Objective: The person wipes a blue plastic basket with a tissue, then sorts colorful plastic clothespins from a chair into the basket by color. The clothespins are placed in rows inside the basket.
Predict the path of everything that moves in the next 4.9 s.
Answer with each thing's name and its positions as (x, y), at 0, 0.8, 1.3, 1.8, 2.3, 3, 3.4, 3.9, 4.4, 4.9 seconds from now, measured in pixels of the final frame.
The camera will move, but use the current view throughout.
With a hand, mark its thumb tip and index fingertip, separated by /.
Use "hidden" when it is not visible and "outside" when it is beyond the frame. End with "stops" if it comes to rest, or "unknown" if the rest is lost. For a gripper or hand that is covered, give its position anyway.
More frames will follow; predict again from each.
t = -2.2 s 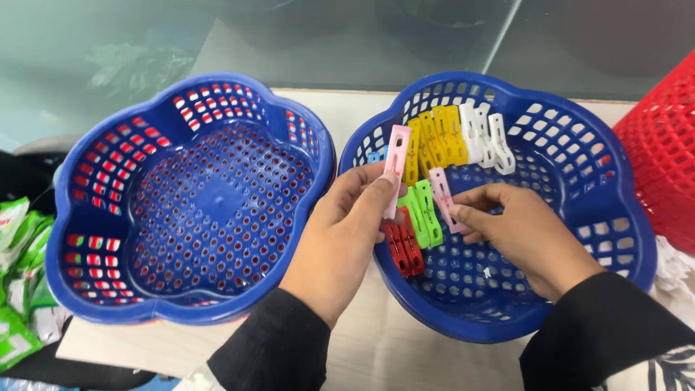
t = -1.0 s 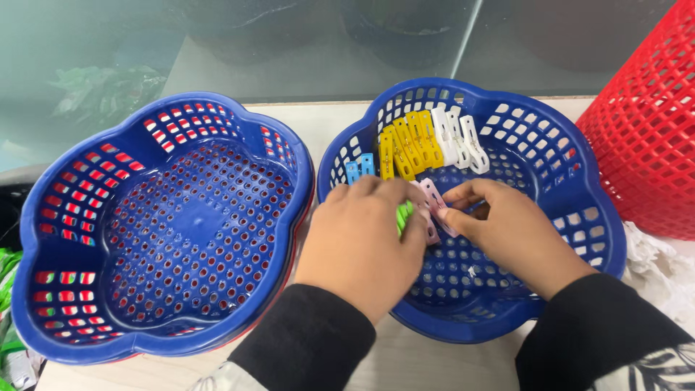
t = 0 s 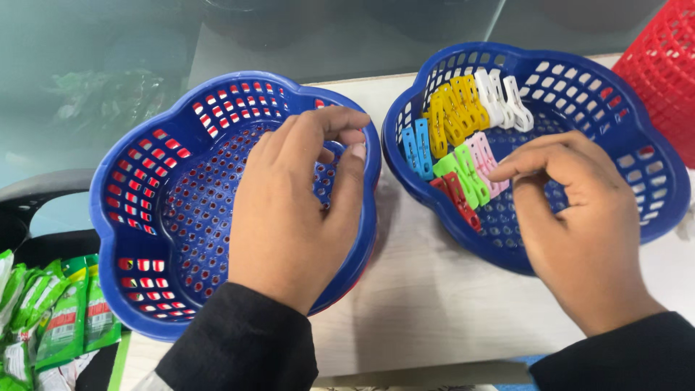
large teal clothespin: hidden hidden outside outside outside outside outside (17, 328) (18, 331) outside
large lime green clothespin: hidden hidden outside outside outside outside outside (6, 338) (5, 340) outside
large teal clothespin: hidden hidden hidden hidden hidden hidden hidden (18, 352) (16, 359) outside
pale yellow clothespin: hidden hidden hidden (133, 289) (133, 289) (133, 289) (133, 289) (133, 289) (113, 309) (5, 350)
left hand: (356, 155)/(357, 126) outside outside outside outside outside outside (14, 339)/(8, 335) (13, 342)/(12, 336) outside
right hand: (524, 183)/(506, 182) outside outside outside outside outside outside (107, 293)/(109, 282) (86, 318)/(95, 308) outside

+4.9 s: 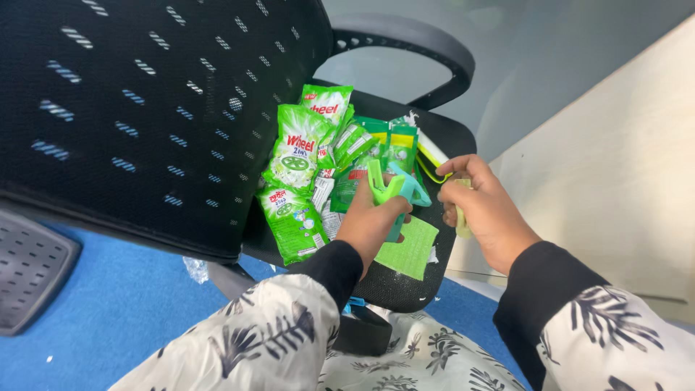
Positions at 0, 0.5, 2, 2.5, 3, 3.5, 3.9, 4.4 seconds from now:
large teal clothespin: (409, 187) (461, 290) hidden outside outside outside outside outside
large lime green clothespin: (382, 185) (400, 270) outside outside outside outside outside outside
large teal clothespin: (395, 223) (414, 314) outside outside outside outside outside outside
pale yellow clothespin: (463, 209) (528, 311) outside outside outside outside outside outside
left hand: (408, 206)/(395, 183) (447, 298)/(439, 274) outside outside outside outside outside outside
right hand: (443, 192)/(440, 180) (487, 320)/(472, 282) unknown

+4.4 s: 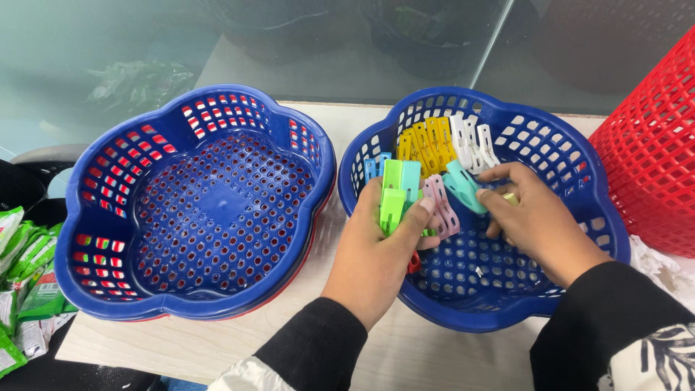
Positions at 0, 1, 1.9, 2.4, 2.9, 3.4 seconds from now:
large teal clothespin: (465, 188) (453, 197) (453, 197) (453, 197) hidden hidden
large lime green clothespin: (392, 197) (391, 193) (389, 196) (386, 195) (452, 195) (448, 194)
large teal clothespin: (410, 187) (409, 183) (407, 186) (405, 185) (485, 185) (488, 193)
pale yellow clothespin: (509, 200) (519, 205) (469, 197) (462, 190) hidden hidden
left hand: (427, 204)/(423, 195) (424, 201)/(418, 194) (422, 203)/(416, 195) (421, 199)/(415, 193) (484, 211)/(478, 176) (481, 196)/(478, 167)
right hand: (478, 196)/(480, 185) (493, 196)/(503, 179) (479, 211)/(475, 197) (474, 210)/(473, 186) (498, 192)/(485, 172) (507, 181)/(519, 155)

